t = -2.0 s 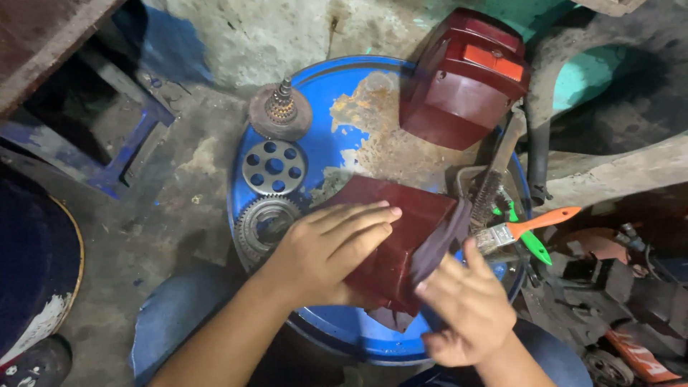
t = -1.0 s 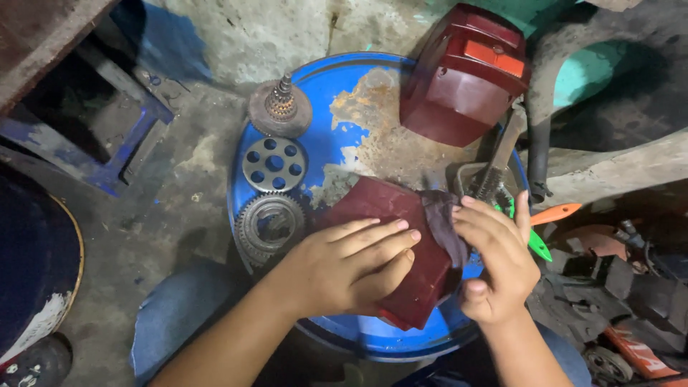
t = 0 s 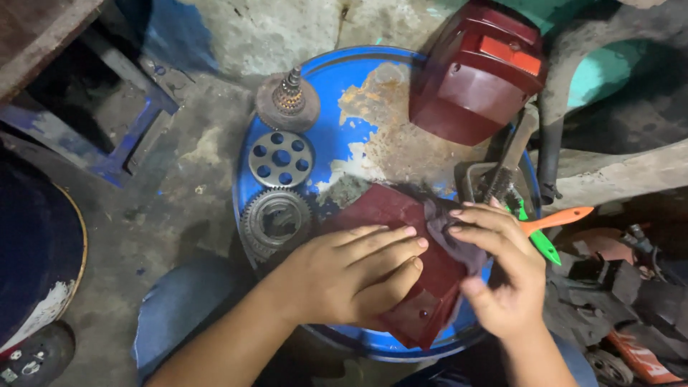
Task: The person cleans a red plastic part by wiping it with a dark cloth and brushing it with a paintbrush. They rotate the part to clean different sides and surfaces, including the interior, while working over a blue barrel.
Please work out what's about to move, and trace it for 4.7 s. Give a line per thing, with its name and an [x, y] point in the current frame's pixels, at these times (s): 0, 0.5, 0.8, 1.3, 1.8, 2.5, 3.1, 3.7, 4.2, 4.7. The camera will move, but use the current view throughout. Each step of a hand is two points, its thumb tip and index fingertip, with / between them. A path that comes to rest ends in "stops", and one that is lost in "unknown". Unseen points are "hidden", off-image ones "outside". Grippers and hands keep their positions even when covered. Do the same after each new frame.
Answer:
red plastic tail light lens: [400, 263] [424, 257] [404, 231] [407, 260] [406, 256] [408, 259] [412, 255] [386, 197] [370, 199] [377, 201]
dark purple cloth: [454, 239] [511, 217] [434, 271] [460, 257] [457, 250] [459, 249] [447, 271] [433, 257] [436, 254] [417, 258]
left hand: [409, 313]/[416, 271] [404, 329]/[413, 250] [403, 296]/[384, 205] [406, 320]/[404, 228] [407, 315]/[394, 211] [401, 325]/[389, 217] [386, 310]/[375, 207] [369, 235]/[337, 159] [350, 198]/[327, 152] [386, 227]/[334, 155]
right hand: [468, 283]/[455, 236] [559, 208]/[523, 197] [456, 311]/[439, 292] [460, 314]/[454, 224] [478, 310]/[453, 222] [470, 314]/[457, 237] [505, 226]/[487, 205] [490, 228]/[493, 209] [500, 210]/[505, 190] [453, 222]/[452, 216]

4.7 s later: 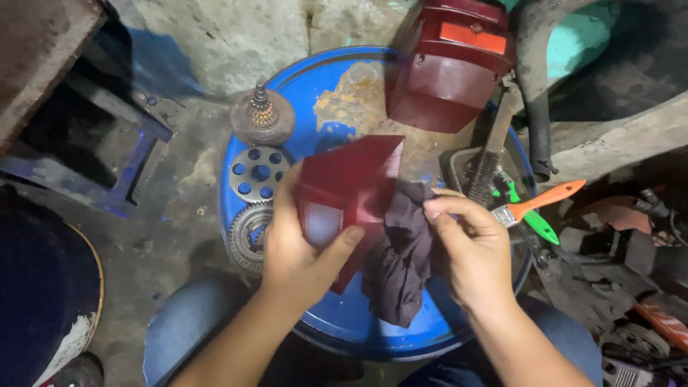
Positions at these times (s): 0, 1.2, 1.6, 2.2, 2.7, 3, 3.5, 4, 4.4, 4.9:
red plastic tail light lens: [346, 202] [355, 203] [338, 207] [353, 223] [353, 220] [354, 217] [350, 210] [373, 244] [357, 222] [332, 197]
dark purple cloth: [400, 253] [392, 292] [396, 269] [393, 290] [391, 292] [391, 289] [395, 281] [432, 167] [398, 300] [413, 240]
left hand: [355, 228]/[299, 163] [373, 248]/[315, 176] [321, 193]/[308, 165] [349, 209]/[331, 172] [357, 221]/[336, 177] [353, 217]/[334, 175] [334, 201]/[316, 155] [304, 200]/[337, 172] [293, 191]/[322, 158] [298, 198]/[287, 152]
right hand: [432, 212]/[430, 206] [384, 223]/[382, 215] [396, 209]/[387, 187] [382, 209]/[377, 183] [386, 213]/[392, 182] [393, 231]/[382, 196] [406, 221]/[391, 203] [471, 206]/[455, 161] [488, 215]/[435, 175] [527, 206]/[474, 169]

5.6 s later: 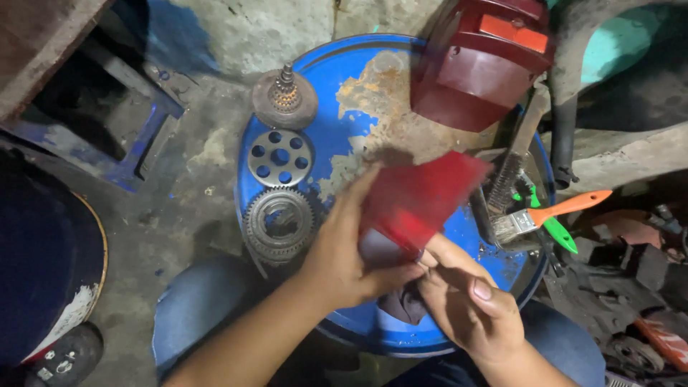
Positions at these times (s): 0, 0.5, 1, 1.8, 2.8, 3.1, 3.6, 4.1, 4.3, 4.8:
dark purple cloth: [402, 303] [423, 249] [385, 224] [405, 300] [406, 311] [405, 309] [397, 305] [400, 299] [401, 299] [402, 282]
left hand: [415, 270]/[375, 167] [386, 258]/[354, 164] [365, 232]/[366, 179] [376, 230]/[380, 180] [400, 239]/[387, 177] [389, 234]/[383, 180] [379, 232]/[377, 169] [386, 224]/[385, 172] [389, 221]/[383, 170] [393, 217]/[385, 170]
right hand: [470, 286]/[392, 227] [382, 274]/[371, 284] [389, 283]/[374, 228] [400, 236]/[390, 215] [395, 230]/[388, 216] [395, 234]/[386, 220] [384, 264]/[385, 252] [394, 244]/[407, 242] [398, 232]/[399, 224] [420, 212]/[428, 210]

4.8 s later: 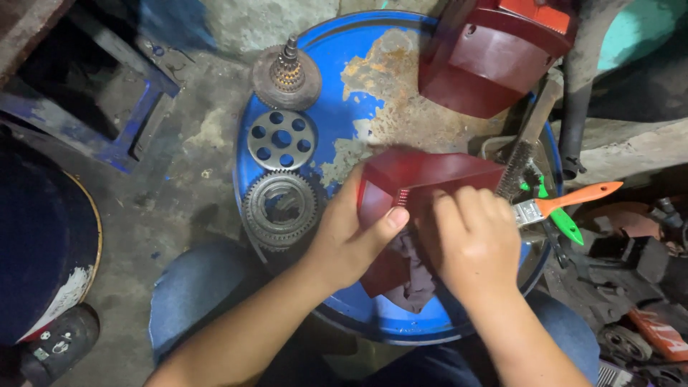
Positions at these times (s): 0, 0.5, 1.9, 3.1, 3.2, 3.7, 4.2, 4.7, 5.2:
red plastic tail light lens: [415, 197] [406, 191] [425, 202] [410, 188] [416, 195] [416, 192] [396, 195] [386, 191] [382, 192]
dark purple cloth: [413, 274] [420, 258] [404, 292] [404, 284] [404, 286] [408, 280] [412, 271] [405, 275] [405, 273]
left hand: [406, 206]/[397, 157] [388, 198]/[375, 142] [407, 257]/[376, 159] [394, 244]/[357, 148] [398, 252]/[361, 152] [398, 251]/[361, 151] [393, 209]/[368, 139] [381, 196]/[353, 129] [380, 190]/[358, 133]
right hand: [431, 202]/[439, 200] [512, 184]/[515, 193] [408, 252]/[410, 247] [410, 233]/[421, 236] [408, 236]/[415, 238] [413, 236]/[417, 229] [446, 204]/[453, 203] [403, 226]/[409, 208] [400, 237]/[403, 227]

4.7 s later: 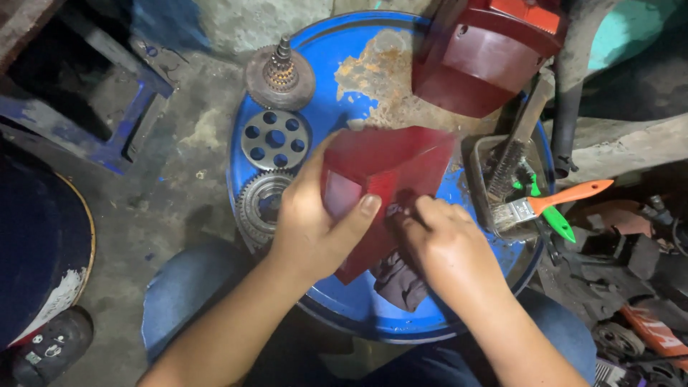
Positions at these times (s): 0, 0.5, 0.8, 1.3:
red plastic tail light lens: [381, 191] [376, 193] [382, 205] [363, 187]
dark purple cloth: [400, 275] [400, 274] [407, 277] [406, 257]
left hand: [375, 197]/[347, 130] [374, 191]/[352, 134] [377, 194]/[360, 142] [341, 172]/[335, 137]
right hand: [398, 226]/[404, 208] [395, 237]/[398, 228] [442, 205]/[426, 174] [410, 232]/[403, 211]

